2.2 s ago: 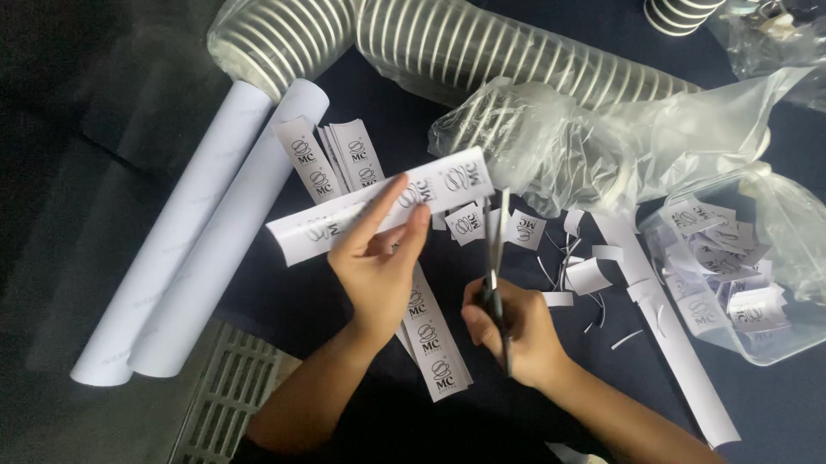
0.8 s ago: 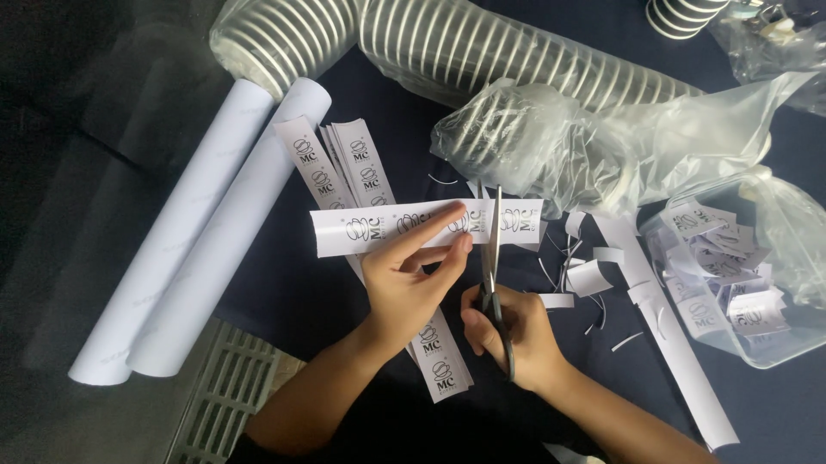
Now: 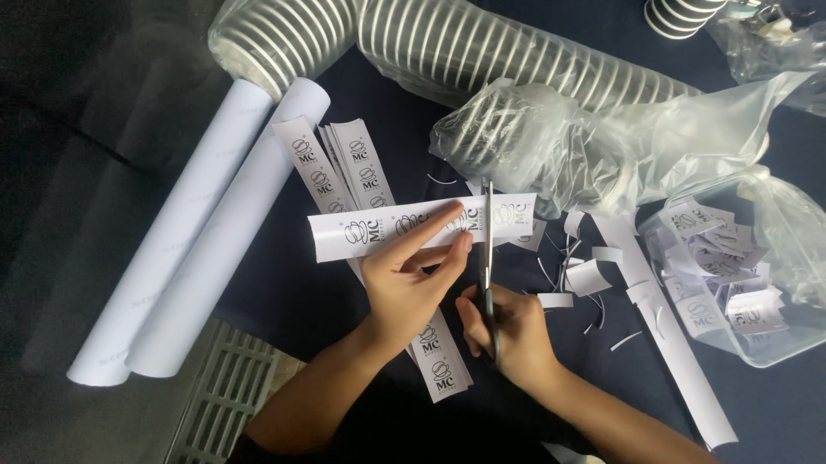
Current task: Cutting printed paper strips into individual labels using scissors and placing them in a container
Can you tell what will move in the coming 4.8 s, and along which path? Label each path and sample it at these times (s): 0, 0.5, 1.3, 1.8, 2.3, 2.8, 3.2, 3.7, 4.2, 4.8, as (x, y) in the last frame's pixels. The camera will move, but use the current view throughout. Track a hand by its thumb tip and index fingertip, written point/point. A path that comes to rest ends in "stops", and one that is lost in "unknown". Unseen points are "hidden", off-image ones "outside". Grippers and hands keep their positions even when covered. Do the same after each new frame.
black-handled scissors: (487, 278) (490, 281) (474, 294) (471, 293) (470, 292) (470, 292) (470, 291) (470, 292) (477, 290) (486, 283)
short printed label strip: (423, 226) (396, 216) (404, 203) (405, 204) (410, 206) (410, 205) (410, 204) (411, 203) (433, 211) (448, 220)
left hand: (469, 241)/(457, 206) (439, 221)/(439, 196) (428, 215)/(412, 186) (429, 216)/(416, 189) (432, 216)/(417, 189) (432, 215)/(420, 189) (432, 217)/(417, 188) (424, 215)/(415, 186) (449, 223)/(430, 192) (463, 236)/(448, 200)
right hand: (459, 301)/(462, 320) (461, 305)/(461, 316) (450, 321)/(451, 328) (449, 320)/(451, 329) (447, 319)/(450, 329) (447, 317)/(449, 326) (446, 320)/(449, 326) (446, 320)/(449, 328) (453, 323)/(450, 324) (460, 310)/(457, 315)

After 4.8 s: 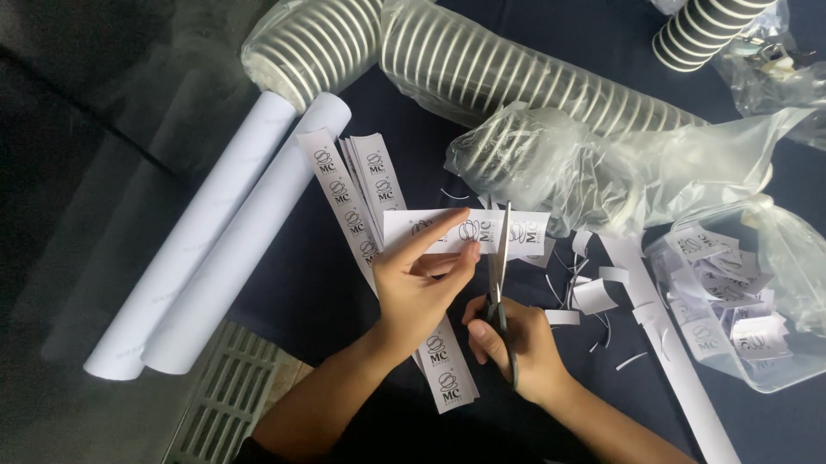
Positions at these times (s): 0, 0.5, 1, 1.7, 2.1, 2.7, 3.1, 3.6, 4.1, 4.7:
black-handled scissors: (497, 296) (498, 295) (498, 293) (498, 287) (501, 295) (492, 295) (480, 305) (497, 296) (507, 292) (505, 289)
short printed label strip: (465, 233) (467, 235) (467, 234) (440, 229) (448, 222) (469, 205) (470, 193) (491, 219) (499, 230) (498, 229)
left hand: (478, 249)/(465, 213) (480, 253)/(470, 216) (479, 251)/(469, 216) (470, 240)/(464, 210) (453, 231)/(440, 222) (447, 226)/(445, 207) (443, 224)/(438, 201) (462, 232)/(462, 215) (469, 237)/(467, 215) (468, 237)/(467, 214)
right hand: (471, 321)/(467, 326) (470, 318)/(469, 328) (468, 314)/(470, 326) (472, 306)/(465, 325) (474, 322)/(456, 317) (468, 321)/(457, 319) (460, 342)/(451, 330) (472, 328)/(466, 324) (480, 318)/(475, 318) (478, 312)/(478, 325)

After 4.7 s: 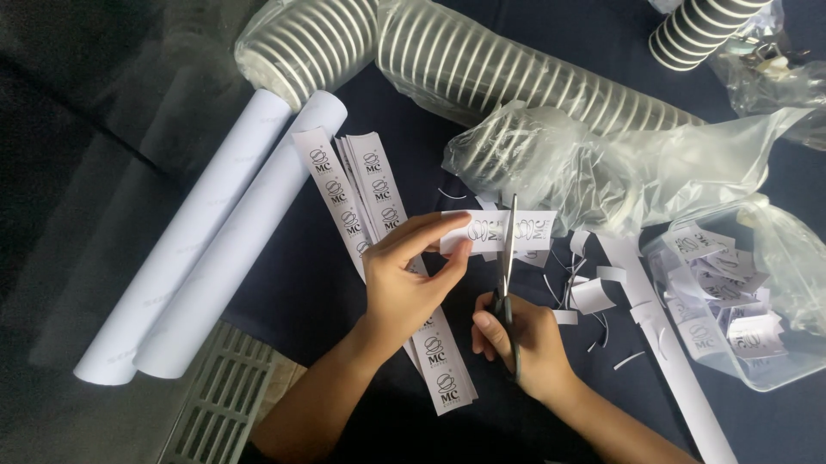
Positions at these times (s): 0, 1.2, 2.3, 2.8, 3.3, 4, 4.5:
black-handled scissors: (503, 290) (504, 277) (513, 273) (538, 259) (491, 298) stops
short printed label strip: (497, 231) (467, 231) (455, 240) (476, 246) (449, 214) (480, 233) (479, 233)
left hand: (467, 238)/(466, 215) (474, 247)/(478, 248) (448, 229)/(460, 224) (464, 237)/(485, 230) (445, 226)/(438, 201) (479, 250)/(470, 220) (477, 250)/(468, 220)
right hand: (477, 313)/(477, 326) (476, 302)/(474, 314) (481, 298)/(479, 308) (485, 293)/(488, 296) (471, 339)/(464, 331) (470, 330)/(465, 325) (468, 322)/(472, 340)

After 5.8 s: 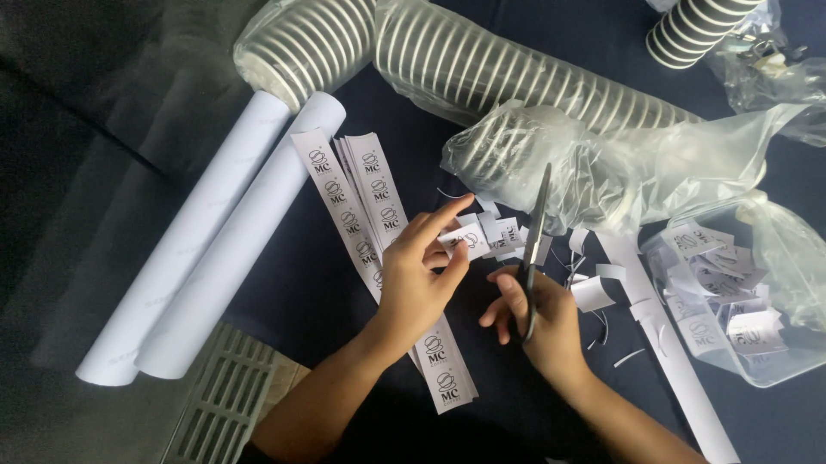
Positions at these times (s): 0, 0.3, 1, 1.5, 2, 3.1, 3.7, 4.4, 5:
black-handled scissors: (530, 255) (569, 243) (590, 243) (603, 270) hidden (613, 273) stops
short printed label strip: (465, 241) (500, 265) hidden hidden hidden hidden hidden hidden hidden
bunch of cut square labels: (505, 236) (505, 236) (505, 236) (505, 236) (505, 236) (507, 255) (516, 263) (534, 241) (526, 236)
left hand: (460, 242)/(470, 199) (491, 261)/(498, 246) (478, 252)/(511, 223) (485, 252)/(485, 229) (490, 254)/(493, 222) (465, 209)/(465, 191) (478, 266)/(485, 253) (500, 224)/(500, 218) (496, 223)/(497, 206)
right hand: (500, 277)/(489, 281) (502, 272)/(521, 271) (574, 280)/(588, 263) (623, 308)/(623, 274) (540, 275)/(549, 251) (528, 263)/(532, 231) (504, 276)/(517, 243) (544, 245)/(543, 222) (546, 237)/(539, 239)

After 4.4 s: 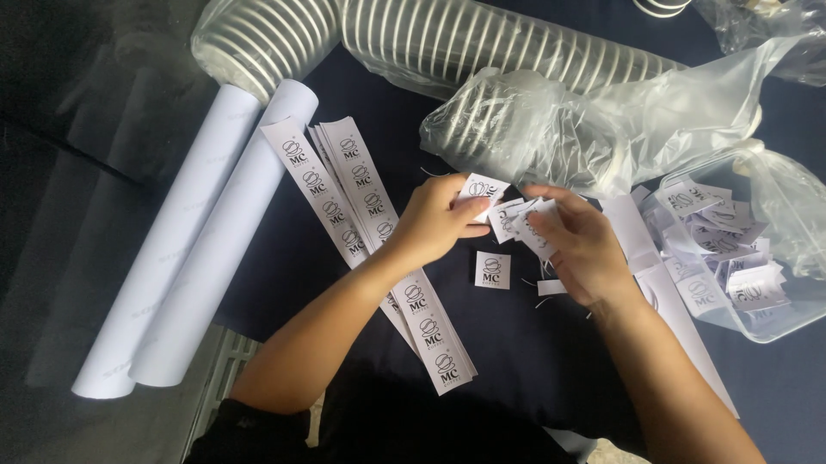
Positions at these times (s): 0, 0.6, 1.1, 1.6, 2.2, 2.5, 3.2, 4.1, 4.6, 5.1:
bunch of cut square labels: (512, 217) (500, 212) (514, 218) (513, 224) (509, 218) (507, 221) (474, 191) (505, 231) stops
left hand: (484, 201)/(485, 195) (479, 201)/(481, 183) (490, 211)/(500, 191) (511, 222)/(508, 200) (495, 204)/(498, 182) (507, 222)/(507, 204) (479, 194)/(464, 164) (500, 229)/(493, 200) (495, 223)/(511, 192) (523, 236)/(517, 203)
right hand: (532, 218)/(530, 195) (530, 210)/(523, 213) (534, 214)/(546, 190) (525, 216)/(535, 192) (514, 227)/(533, 204) (506, 222)/(517, 196) (492, 274)/(497, 252) (530, 225)/(515, 208) (518, 231)/(537, 213) (510, 249)/(506, 204)

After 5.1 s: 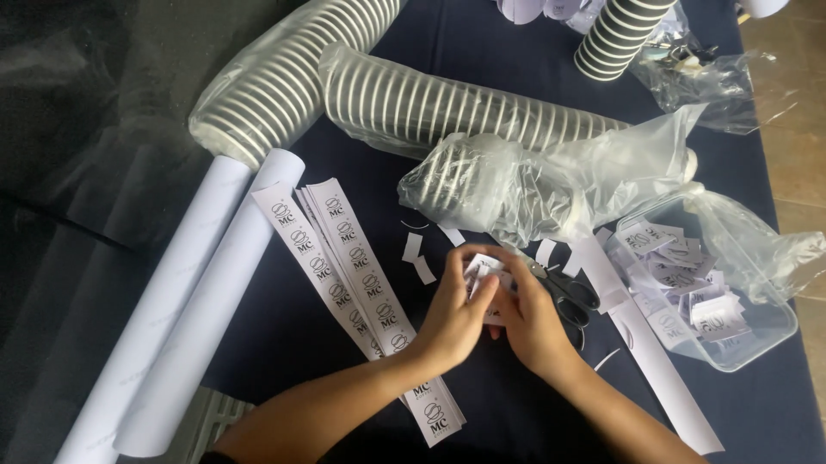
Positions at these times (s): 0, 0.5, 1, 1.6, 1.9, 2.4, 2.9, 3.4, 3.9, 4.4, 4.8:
bunch of cut square labels: (487, 281) (492, 284) (504, 278) (496, 298) (496, 292) (496, 283) (679, 233) (697, 243) (684, 257) stops
stack of printed paper strips: (381, 308) (381, 308) (381, 308) (381, 308) (381, 308) (381, 308) (381, 308) (381, 308) (378, 310) (382, 328) (378, 319)
long printed label strip: hidden hidden hidden hidden hidden hidden (383, 308) (383, 308) (381, 310) (384, 328) (370, 250)
left hand: (498, 282)/(490, 252) (511, 298)/(498, 263) (539, 325)/(506, 243) (519, 331)/(538, 265) (514, 312)/(537, 275) (509, 302)/(536, 270) (529, 308)/(528, 250) (519, 311)/(534, 295) (404, 289)/(360, 264) (407, 307)/(360, 252) (359, 275)/(347, 276)
right hand: (488, 294)/(482, 252) (486, 308)/(486, 273) (493, 287)/(496, 263) (491, 299)/(489, 286) (482, 299)/(485, 290) (490, 295)/(489, 285) (681, 232)/(675, 200) (731, 264)/(708, 214) (565, 299)/(556, 277) (571, 299)/(565, 282) (558, 306)/(549, 254)

